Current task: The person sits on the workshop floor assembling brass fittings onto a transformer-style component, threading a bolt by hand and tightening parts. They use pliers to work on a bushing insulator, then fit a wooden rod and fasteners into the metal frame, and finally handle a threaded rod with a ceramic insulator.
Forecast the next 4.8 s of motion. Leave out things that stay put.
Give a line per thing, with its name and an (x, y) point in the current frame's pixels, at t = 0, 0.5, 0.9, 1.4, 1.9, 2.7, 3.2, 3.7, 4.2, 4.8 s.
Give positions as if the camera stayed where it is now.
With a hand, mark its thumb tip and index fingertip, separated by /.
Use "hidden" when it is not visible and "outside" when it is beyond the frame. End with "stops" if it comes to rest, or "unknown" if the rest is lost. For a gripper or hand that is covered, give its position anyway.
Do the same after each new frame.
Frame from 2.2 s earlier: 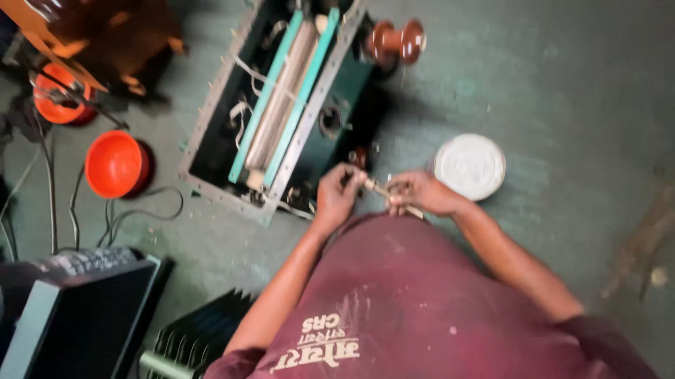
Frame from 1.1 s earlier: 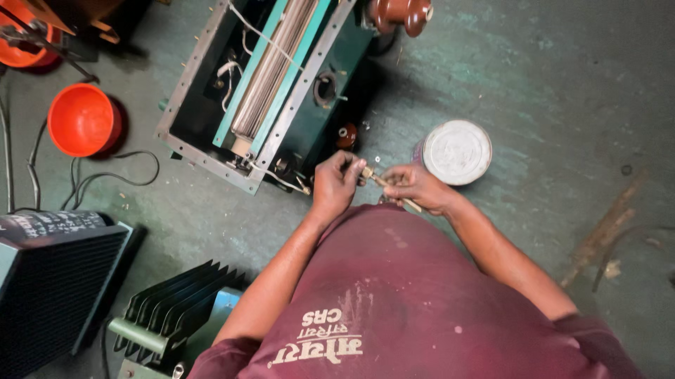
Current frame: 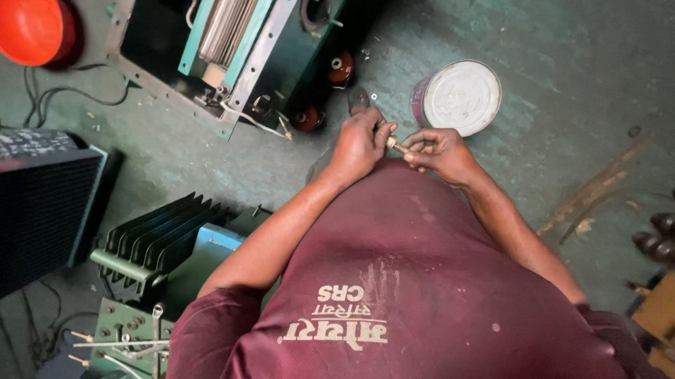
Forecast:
brass threaded rod with nuts: (404, 149) (426, 90) (433, 18) outside outside outside outside outside outside outside
left hand: (394, 126)/(381, 131) (404, 66)/(406, 70) outside outside outside outside outside outside outside outside
right hand: (409, 159)/(405, 147) (431, 108)/(431, 97) (430, 15)/(418, 25) outside outside outside outside outside outside outside

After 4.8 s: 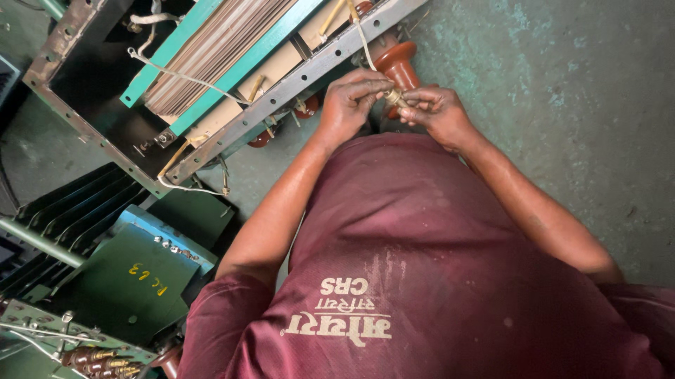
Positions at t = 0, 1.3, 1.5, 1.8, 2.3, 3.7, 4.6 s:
brass threaded rod with nuts: (401, 103) (418, 120) (415, 123) (413, 122) (405, 111) (403, 103) (409, 120)
right hand: (403, 111)/(398, 100) (417, 109)/(413, 105) (411, 119)/(411, 111) (413, 114)/(406, 108) (403, 118)/(411, 107) (403, 110)/(404, 98) (408, 108)/(399, 112)

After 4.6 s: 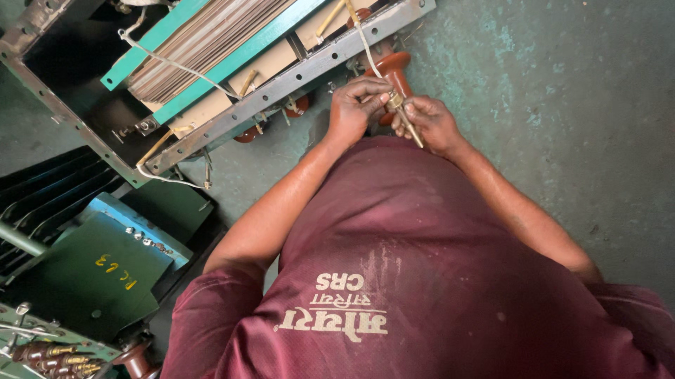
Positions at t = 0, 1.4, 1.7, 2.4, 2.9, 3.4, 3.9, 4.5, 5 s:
brass threaded rod with nuts: (406, 121) (411, 116) (410, 110) (403, 96) (403, 73) (404, 57) (418, 45) (418, 53) (433, 71)
white sleeved lead wire: (367, 51) (374, 49) (373, 44) (369, 29) (367, 7) outside outside (380, 5) (409, 36)
left hand: (386, 96)/(388, 87) (390, 92)/(393, 84) (389, 88)/(392, 80) (384, 77)/(388, 67) (381, 40)/(385, 31) (382, 27)/(387, 19) (397, 16)/(401, 9) (411, 47)/(416, 27) (345, 180)/(341, 175)
right hand: (405, 110)/(396, 113) (410, 109)/(407, 106) (411, 108)/(409, 102) (400, 94)/(403, 90) (391, 47)/(384, 57) (395, 35)/(386, 40) (412, 18)/(397, 22) (400, 61)/(398, 46) (416, 88)/(417, 72)

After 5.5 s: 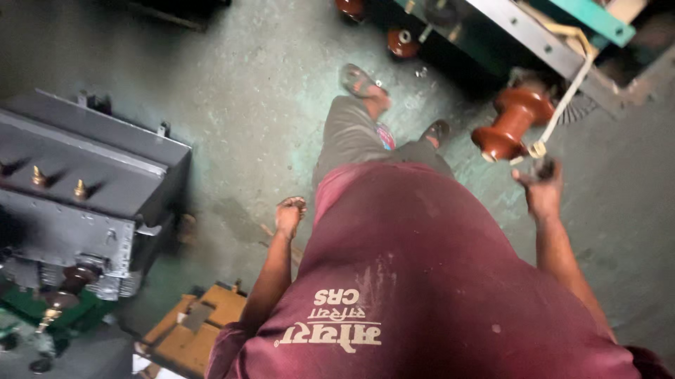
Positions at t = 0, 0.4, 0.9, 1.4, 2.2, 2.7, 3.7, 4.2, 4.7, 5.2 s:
left hand: (306, 194)/(307, 194) (242, 121)/(243, 122) outside outside unknown
right hand: (508, 164)/(544, 144) (428, 159)/(436, 164) outside outside unknown

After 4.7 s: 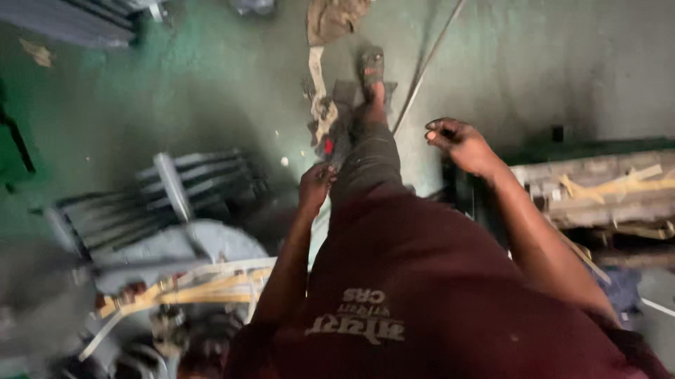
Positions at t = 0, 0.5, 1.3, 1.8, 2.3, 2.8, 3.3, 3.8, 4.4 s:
left hand: (337, 165)/(336, 166) outside outside outside outside outside outside outside outside
right hand: (433, 139)/(433, 132) outside outside outside outside outside outside outside outside

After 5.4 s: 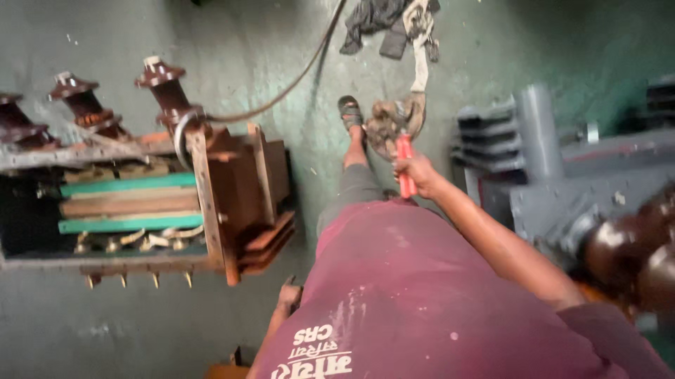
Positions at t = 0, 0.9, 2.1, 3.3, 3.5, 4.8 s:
red-handled pliers: (405, 160) outside outside outside outside hidden
left hand: (305, 289)/(305, 290) (282, 24)/(281, 30) outside outside outside outside
right hand: (397, 167)/(393, 157) outside outside outside outside outside

